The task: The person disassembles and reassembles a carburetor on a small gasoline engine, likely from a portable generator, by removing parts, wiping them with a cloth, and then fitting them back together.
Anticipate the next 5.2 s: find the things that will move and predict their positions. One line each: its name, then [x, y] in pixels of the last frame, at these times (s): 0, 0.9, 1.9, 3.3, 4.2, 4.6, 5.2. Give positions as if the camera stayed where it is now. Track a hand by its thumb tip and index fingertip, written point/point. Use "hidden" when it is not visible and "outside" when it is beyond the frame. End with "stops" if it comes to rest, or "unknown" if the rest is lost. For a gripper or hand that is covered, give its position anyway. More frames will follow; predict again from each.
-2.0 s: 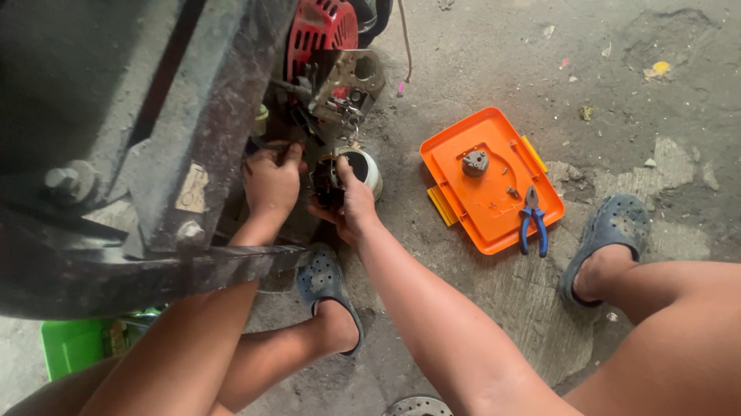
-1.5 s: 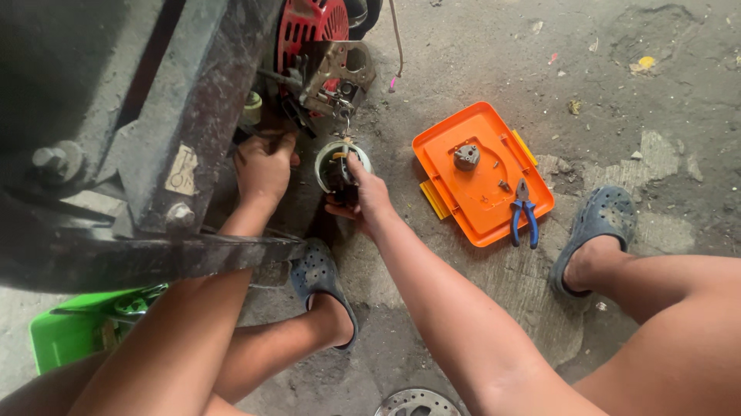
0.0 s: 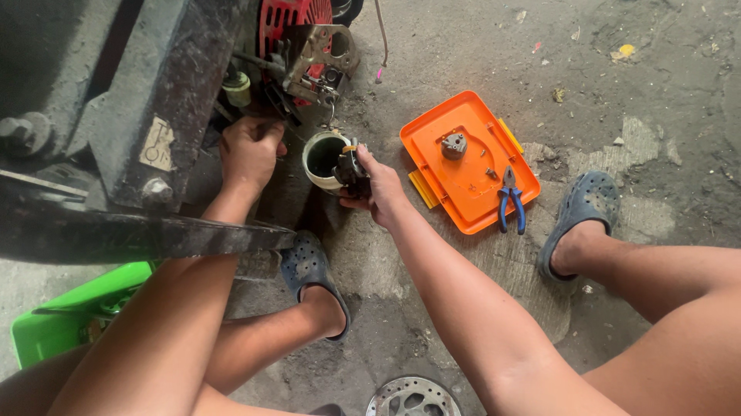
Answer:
carburetor body with yellow float: [352, 172] [350, 180] [344, 175] [372, 187] [354, 145] [337, 137] [354, 150]
left hand: [279, 123]/[281, 125] [285, 126]/[280, 117] [287, 127]/[279, 122] [319, 175]/[309, 151] [323, 170]/[314, 156] [310, 190]/[304, 175] [243, 207]/[236, 204]
right hand: [362, 147]/[347, 164] [368, 159]/[346, 167] [338, 160]/[338, 162] [352, 190]/[374, 181] [336, 165]/[367, 125] [329, 158]/[349, 113] [333, 148]/[348, 148]

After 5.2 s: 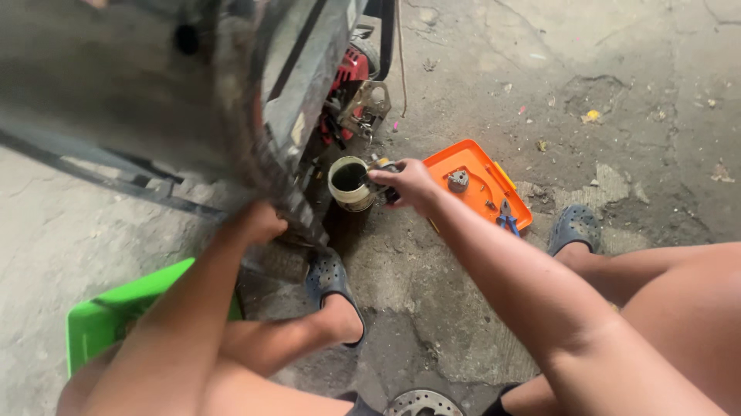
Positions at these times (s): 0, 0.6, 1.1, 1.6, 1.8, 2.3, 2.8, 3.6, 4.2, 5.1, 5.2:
carburetor body with yellow float: [386, 177] [421, 178] [417, 188] [409, 211] [406, 208] [390, 226] [378, 229] [380, 221] [380, 216] [371, 218] [375, 221]
left hand: [279, 227]/[271, 226] [292, 255]/[281, 256] [334, 258]/[320, 250] [345, 270]/[336, 249] [353, 272]/[342, 252] [388, 250]/[366, 201] [390, 266]/[361, 198] [381, 239]/[366, 201] [367, 208]/[380, 202] [354, 199]/[368, 207] [355, 204]/[368, 212]
right hand: [371, 173]/[379, 177] [411, 173]/[419, 177] [405, 185]/[414, 181] [400, 198]/[400, 205] [400, 193]/[397, 204] [389, 214]/[386, 219] [383, 243]/[373, 211] [394, 234]/[385, 197] [493, 141]/[504, 139] [482, 160]/[476, 144] [475, 167]/[472, 146]

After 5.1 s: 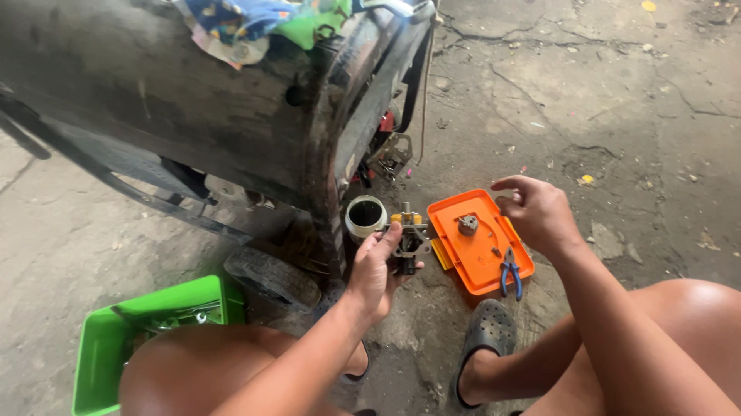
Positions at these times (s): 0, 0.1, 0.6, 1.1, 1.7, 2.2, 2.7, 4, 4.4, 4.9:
carburetor body with yellow float: [406, 240] [408, 244] [418, 247] [430, 250] [444, 265] [444, 263] [417, 247] [417, 237] [433, 240] [468, 255]
grey metal carburetor float bowl: [467, 224] [467, 224] hidden hidden hidden hidden hidden [471, 219] [479, 176] [542, 199]
left hand: [394, 222]/[402, 231] [394, 226]/[401, 236] [410, 240]/[411, 230] [423, 250]/[418, 229] [432, 263]/[435, 239] [432, 262]/[434, 237] [413, 243]/[408, 230] [423, 239]/[404, 225] [442, 248]/[421, 222] [466, 278]/[458, 224]
right hand: [502, 200]/[496, 186] [495, 206]/[492, 188] [463, 219]/[457, 208] [467, 220]/[446, 206] [467, 269]/[442, 253] [476, 254]/[449, 228] [500, 204]/[498, 199] [471, 233]/[476, 218] [492, 184]/[478, 174] [564, 227]/[526, 179]

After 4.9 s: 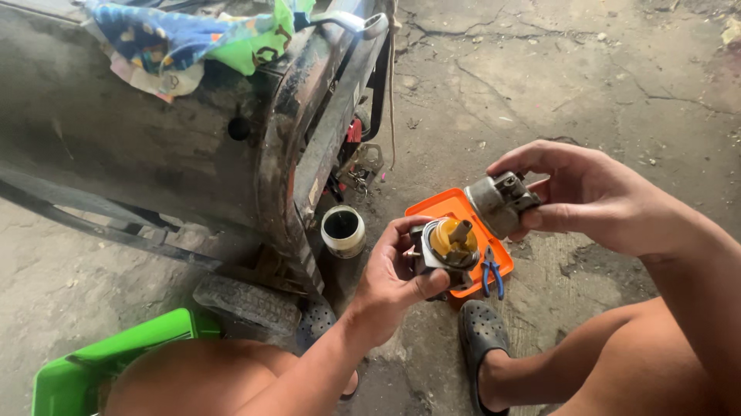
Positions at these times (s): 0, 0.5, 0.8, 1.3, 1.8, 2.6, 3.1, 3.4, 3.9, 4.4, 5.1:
carburetor body with yellow float: [443, 254] [441, 260] [442, 258] [441, 253] [425, 252] [420, 261] [416, 260] [408, 247] [404, 241] [409, 249] [417, 257]
grey metal carburetor float bowl: [500, 203] [492, 230] [506, 204] [496, 205] [492, 210] [480, 222] [480, 222] [482, 214] [484, 213] [482, 214] [482, 220]
left hand: [441, 277]/[433, 224] [443, 288]/[433, 228] [432, 273]/[431, 225] [442, 280]/[431, 225] [439, 272]/[417, 227] [420, 249]/[416, 236] [409, 234]/[421, 241] [383, 210]/[413, 236] [372, 199]/[417, 230] [382, 205]/[422, 234] [396, 215]/[428, 244]
right hand: [529, 222]/[492, 177] [522, 248]/[485, 201] [534, 228]/[499, 180] [515, 222]/[485, 178] [508, 226]/[483, 182] [500, 245]/[468, 195] [502, 243]/[467, 192] [502, 234]/[472, 186] [500, 230]/[473, 184] [501, 234]/[473, 186] [506, 244]/[468, 192]

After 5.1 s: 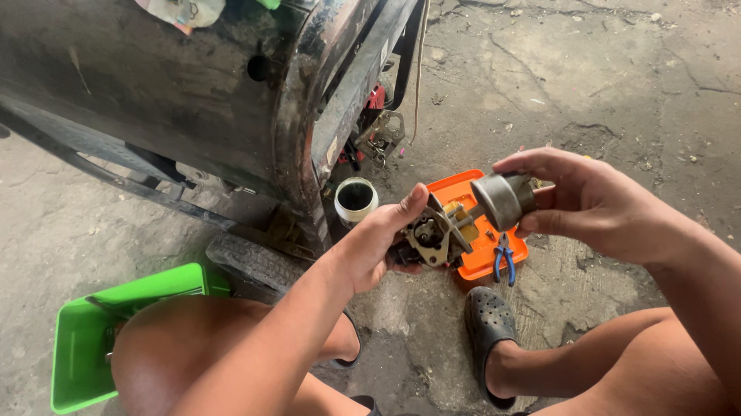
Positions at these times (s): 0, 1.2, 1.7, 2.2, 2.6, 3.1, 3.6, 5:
carburetor body with yellow float: [432, 233] [428, 245] [426, 247] [424, 258] [427, 257] [429, 256] [427, 252] [420, 261]
grey metal carburetor float bowl: [504, 200] [473, 244] [471, 244] [463, 238] [461, 229] [464, 230] [465, 233] [413, 220]
left hand: [414, 188]/[444, 222] [455, 285]/[463, 210] [452, 285]/[464, 216] [427, 241]/[457, 223] [422, 226]/[459, 212] [433, 247]/[462, 214] [422, 259]/[459, 218] [382, 239]/[440, 220]
right hand: [527, 226]/[492, 169] [500, 268]/[470, 214] [498, 272]/[469, 216] [484, 268]/[454, 193] [496, 253]/[470, 172] [489, 247]/[461, 193] [494, 253]/[464, 195] [482, 231]/[457, 182]

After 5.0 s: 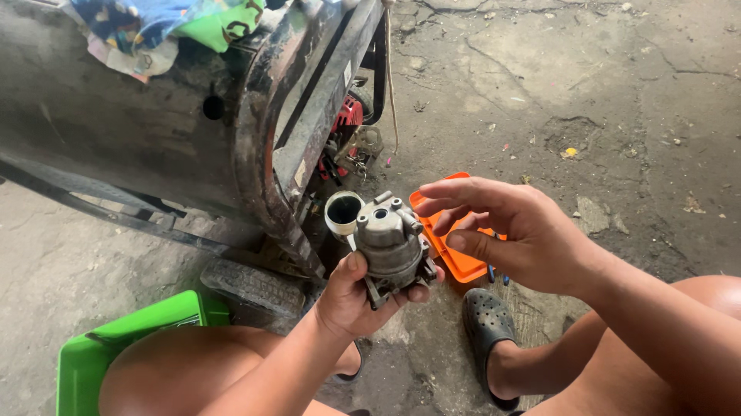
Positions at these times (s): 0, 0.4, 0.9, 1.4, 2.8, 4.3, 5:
carburetor body with yellow float: [396, 274] [385, 254] [384, 255] [385, 253] [353, 234] [402, 227] [407, 243]
grey metal carburetor float bowl: [387, 235] [422, 241] [424, 243] [423, 242] [369, 194] [427, 210] [430, 230]
left hand: [355, 256]/[415, 232] [426, 285]/[415, 217] [433, 284]/[410, 218] [435, 283]/[411, 216] [354, 223]/[359, 178] [426, 231]/[420, 209] [426, 246]/[424, 223]
right hand: [452, 241]/[424, 194] [445, 273]/[423, 202] [441, 281]/[426, 214] [440, 277]/[435, 218] [396, 60]/[401, 45] [482, 246]/[483, 235] [484, 241]/[483, 244]

